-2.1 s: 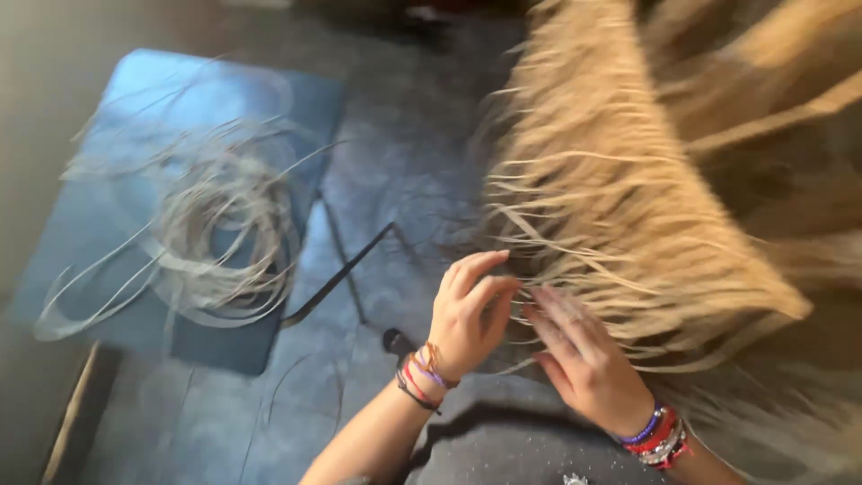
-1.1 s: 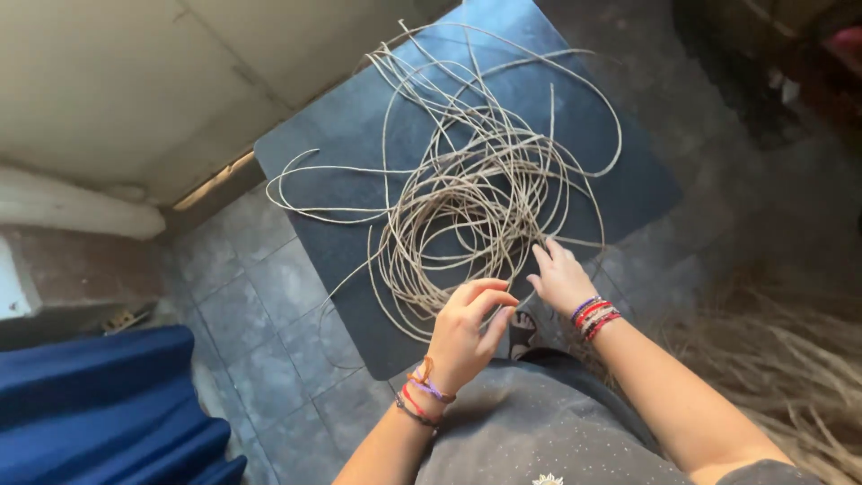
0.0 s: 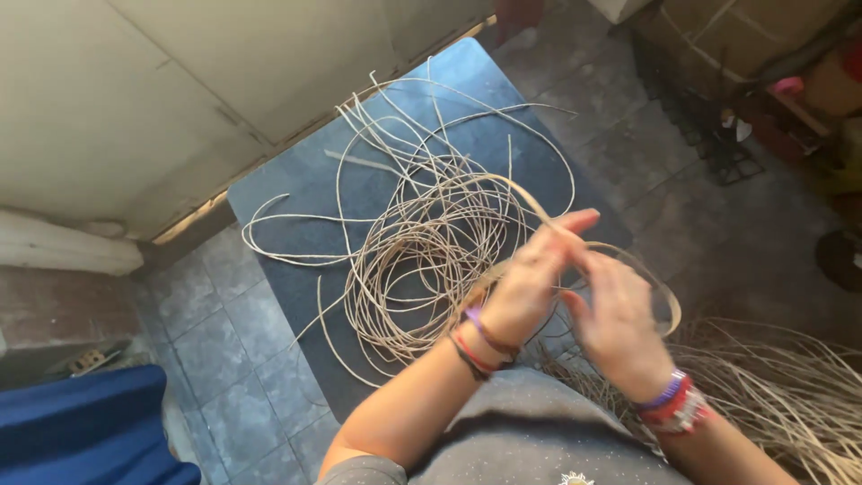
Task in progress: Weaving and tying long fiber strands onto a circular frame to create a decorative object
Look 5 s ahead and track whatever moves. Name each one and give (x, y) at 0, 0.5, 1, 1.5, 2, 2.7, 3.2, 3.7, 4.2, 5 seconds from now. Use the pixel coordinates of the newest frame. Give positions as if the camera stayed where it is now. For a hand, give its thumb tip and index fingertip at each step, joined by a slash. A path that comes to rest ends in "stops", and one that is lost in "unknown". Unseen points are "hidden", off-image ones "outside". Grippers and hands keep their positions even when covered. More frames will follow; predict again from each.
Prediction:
long tan fiber strand: (552, 224) (560, 271) (540, 302) (531, 388) outside outside outside outside outside outside
left hand: (560, 239)/(575, 257) (521, 233)/(542, 248) (509, 256)/(530, 262) (501, 335)/(518, 358) outside outside outside outside outside outside
right hand: (570, 291)/(578, 252) (587, 303)/(581, 312) (562, 341)/(558, 358) (556, 438)/(546, 463) outside outside outside outside outside outside

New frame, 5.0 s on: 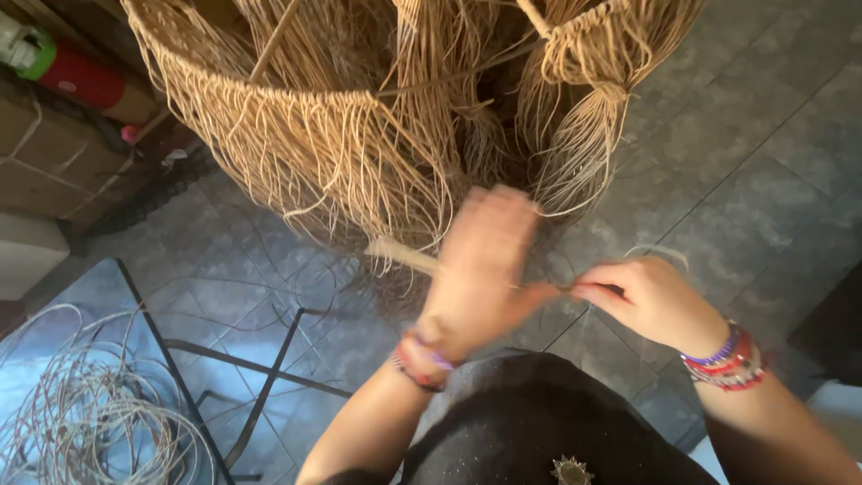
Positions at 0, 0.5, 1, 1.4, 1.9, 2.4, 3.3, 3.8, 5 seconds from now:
long tan fiber strand: (563, 290) (567, 256) (550, 264) (475, 253) (464, 252) (449, 212) (449, 178) (429, 71) (485, 90)
left hand: (539, 274)/(517, 207) (441, 298)/(439, 284) (383, 336)/(420, 307) (499, 297)/(491, 296) (462, 280)/(463, 244) (379, 213)/(385, 226) (365, 192)/(377, 208) (466, 165)/(462, 146) (471, 74)/(459, 66)
right hand: (584, 291)/(582, 299) (635, 260)/(627, 275) (599, 252)/(610, 273) (517, 273)/(536, 287) (478, 256)/(470, 256) (530, 218)/(527, 226) (538, 171)/(529, 171) (489, 59)/(477, 56) (507, 115)/(497, 107)

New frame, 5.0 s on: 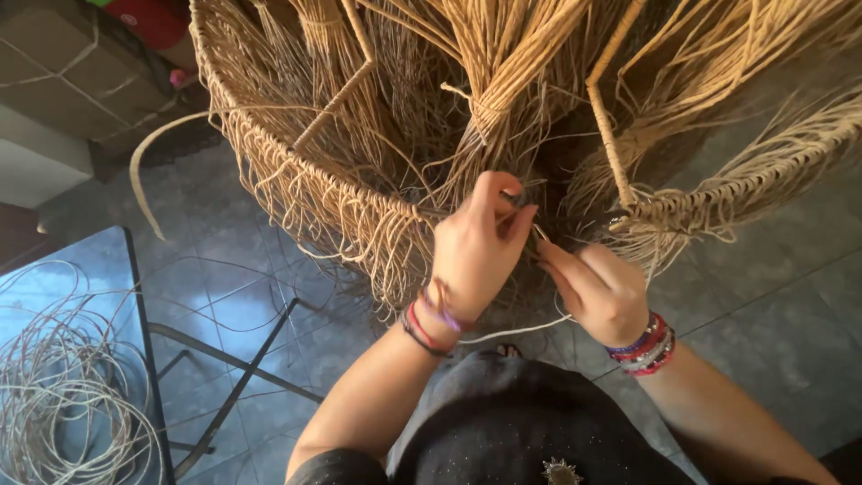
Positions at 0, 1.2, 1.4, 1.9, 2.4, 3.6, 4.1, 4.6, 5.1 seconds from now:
long tan fiber strand: (536, 232) (528, 266) (528, 258) (522, 264) (520, 258) (514, 260) (501, 265) (496, 241) (493, 237)
left hand: (526, 215)/(516, 205) (530, 351)/(522, 350) (537, 289)/(545, 296) (526, 335)/(505, 345) (531, 291)/(534, 297) (490, 317)/(488, 314) (463, 247)/(490, 270) (412, 147)/(431, 197) (418, 166)/(441, 211)
right hand: (552, 260)/(544, 249) (545, 268)/(540, 256) (541, 268)/(543, 265) (536, 265)/(536, 265) (533, 264)/(534, 265) (524, 270)/(526, 270) (514, 279)/(513, 308) (511, 268)/(527, 312) (513, 292)/(521, 318)

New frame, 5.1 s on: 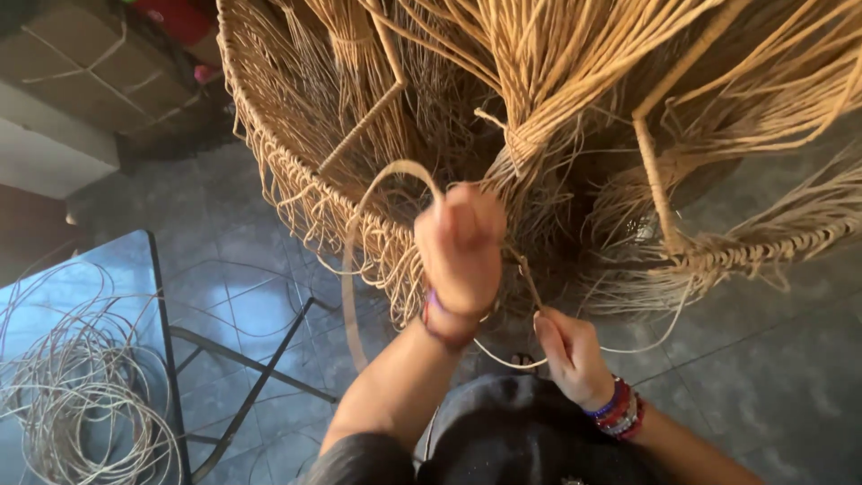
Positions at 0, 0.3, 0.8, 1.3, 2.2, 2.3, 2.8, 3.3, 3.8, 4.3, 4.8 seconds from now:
long tan fiber strand: (523, 269) (521, 283) (506, 288) (469, 305) hidden hidden hidden hidden hidden hidden hidden
long tan fiber strand: hidden hidden hidden hidden hidden hidden hidden outside (88, 358) (3, 457) (135, 373)
left hand: (448, 202)/(469, 246) (491, 338)/(495, 377) (472, 339)/(479, 370) (432, 337)/(463, 326) (139, 484)/(147, 474) (121, 482)/(122, 469) (87, 433)/(73, 423) outside/(11, 384) (85, 389)/(96, 373) (149, 385)/(150, 390) (151, 459)/(162, 468)
right hand: (539, 322)/(547, 349) (525, 350)/(519, 332) (539, 266)/(561, 265) (533, 276)/(527, 250) (167, 469)/(124, 461) (150, 460)/(110, 455) (197, 388)/(176, 389) (25, 370)/(7, 380) (70, 356)/(59, 352) (5, 422)/(12, 442) (87, 386)/(94, 397)

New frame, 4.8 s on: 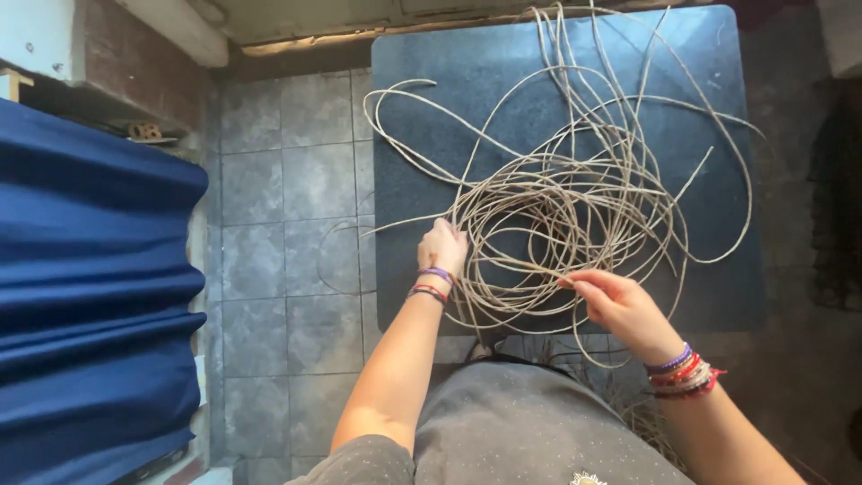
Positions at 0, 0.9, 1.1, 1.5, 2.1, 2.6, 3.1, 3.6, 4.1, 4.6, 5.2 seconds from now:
long tan fiber strand: (568, 282) (504, 233) (468, 233) (501, 244) outside outside outside outside outside outside outside
left hand: (464, 231)/(452, 234) (367, 157)/(379, 164) (367, 122)/(377, 128) (437, 246)/(438, 255) outside outside outside outside outside outside outside
right hand: (579, 283)/(562, 281) (514, 247)/(506, 243) (481, 239)/(470, 236) (452, 246)/(448, 240) outside outside outside outside outside outside outside

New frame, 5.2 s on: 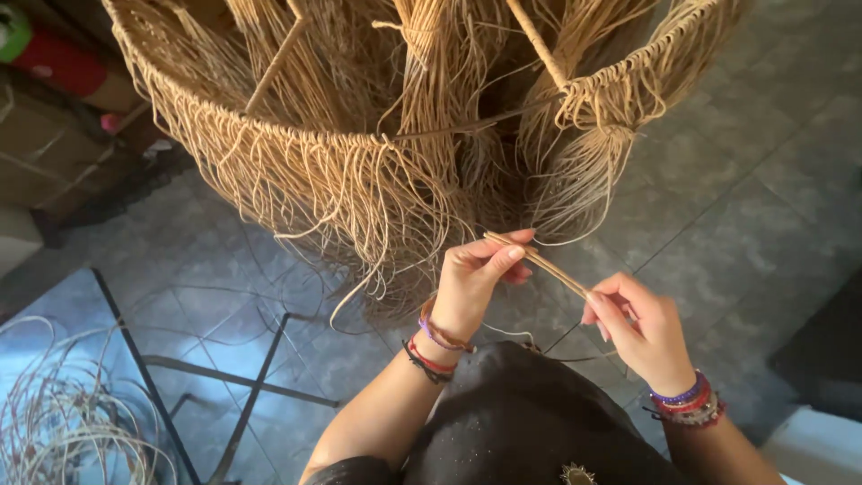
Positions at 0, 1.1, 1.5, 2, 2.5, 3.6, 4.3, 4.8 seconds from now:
long tan fiber strand: (559, 275) (573, 267) (534, 295) (475, 276) (452, 272) (480, 203) (469, 153) (491, 168)
left hand: (524, 250)/(526, 252) (529, 297)/(528, 294) (520, 328)/(479, 270) (413, 333)/(400, 314) (395, 304)/(394, 303) (417, 226)/(421, 218) (482, 175)/(462, 157) (497, 175)/(499, 178)
right hand: (592, 295)/(588, 305) (619, 260)/(612, 272) (573, 276)/(576, 288) (549, 250)/(544, 258) (516, 248)/(502, 249) (555, 187)/(540, 185) (479, 138)/(477, 122) (508, 209)/(504, 190)

